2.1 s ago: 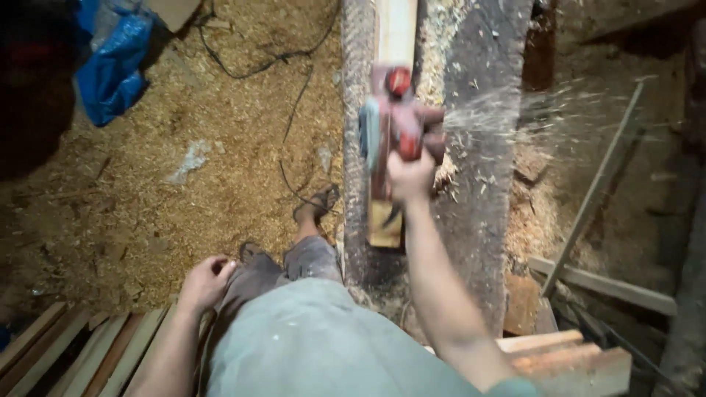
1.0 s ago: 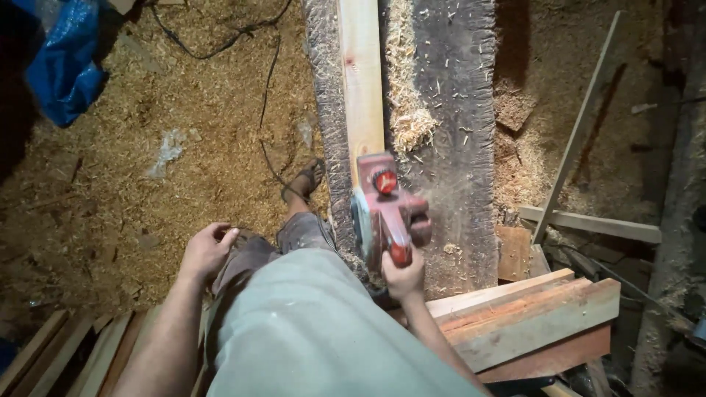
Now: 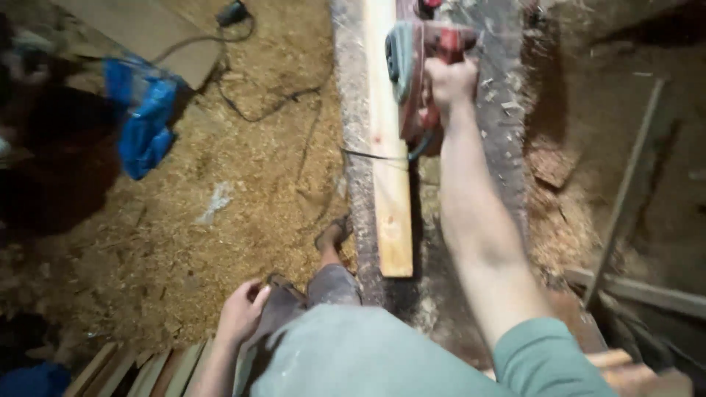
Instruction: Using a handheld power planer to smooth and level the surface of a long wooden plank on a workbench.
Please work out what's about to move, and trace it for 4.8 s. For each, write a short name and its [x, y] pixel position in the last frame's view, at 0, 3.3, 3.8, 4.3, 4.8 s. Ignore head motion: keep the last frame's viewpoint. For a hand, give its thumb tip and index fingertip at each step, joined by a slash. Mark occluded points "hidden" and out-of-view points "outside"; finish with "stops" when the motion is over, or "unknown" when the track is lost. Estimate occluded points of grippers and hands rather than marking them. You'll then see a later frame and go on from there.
red handheld power planer: [428, 64] [473, 263] stops
long pale wooden plank: [387, 127] outside outside [407, 30] [581, 1]
left hand: [269, 288]/[263, 283] [316, 46]/[331, 60] [365, 110]/[364, 83] [414, 263]/[458, 260] [551, 257]/[633, 244]

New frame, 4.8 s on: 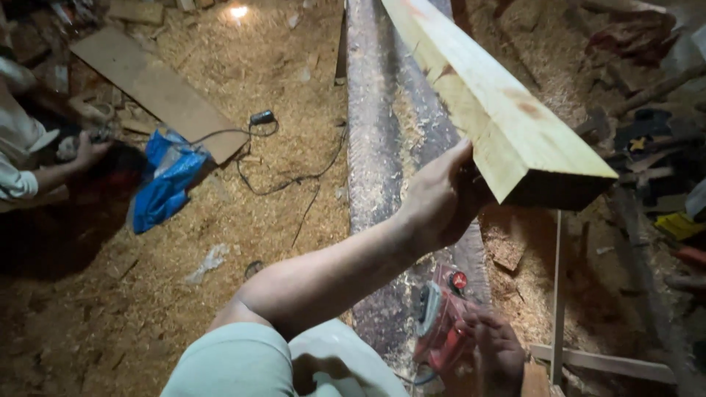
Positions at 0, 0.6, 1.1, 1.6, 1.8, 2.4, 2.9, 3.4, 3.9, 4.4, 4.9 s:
red handheld power planer: [443, 320] [441, 319] [447, 327] [400, 321] [390, 343] [388, 269] [391, 211] [391, 347] [386, 190] [398, 274] [391, 335]
long pale wooden plank: [485, 94] [399, 187] [386, 213] stops
left hand: [483, 151]/[504, 142] [395, 254]/[388, 253] [328, 262]/[322, 261] [268, 295]/[263, 293] [256, 311]/[251, 309] [251, 314]/[247, 316] [251, 338]/[246, 337] [264, 311]/[260, 309] [250, 324]/[245, 326] [256, 324]/[250, 324] [274, 313]/[270, 309]
right hand: [478, 319]/[474, 314] [450, 326]/[468, 324] [441, 326]/[444, 329] [401, 337]/[407, 337] [391, 363]/[396, 360] [384, 279]/[390, 276] [386, 220]/[391, 218] [382, 358]/[388, 357] [380, 190]/[386, 187] [391, 279]/[399, 271] [384, 341]/[397, 337]

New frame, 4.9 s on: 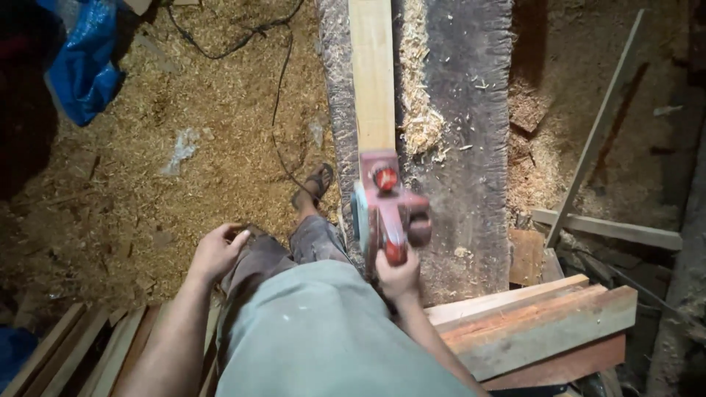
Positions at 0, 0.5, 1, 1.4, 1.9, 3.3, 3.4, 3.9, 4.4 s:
red handheld power planer: [389, 217] outside [403, 120] [402, 238] [400, 76] [392, 125] [390, 81] outside [404, 242]
left hand: [247, 233]/[242, 226] [227, 249]/[223, 247] [232, 245]/[226, 239] [262, 221]/[255, 212] [247, 230]/[241, 226] [251, 231]/[246, 227] [245, 236]/[240, 232] [227, 261]/[224, 254] [278, 169]/[270, 163]
right hand: [379, 251]/[393, 245] outside [394, 155]/[402, 147] [393, 282]/[403, 277] [393, 112]/[400, 113] [383, 164]/[391, 158] [381, 113]/[386, 112] outside [399, 283]/[404, 279]

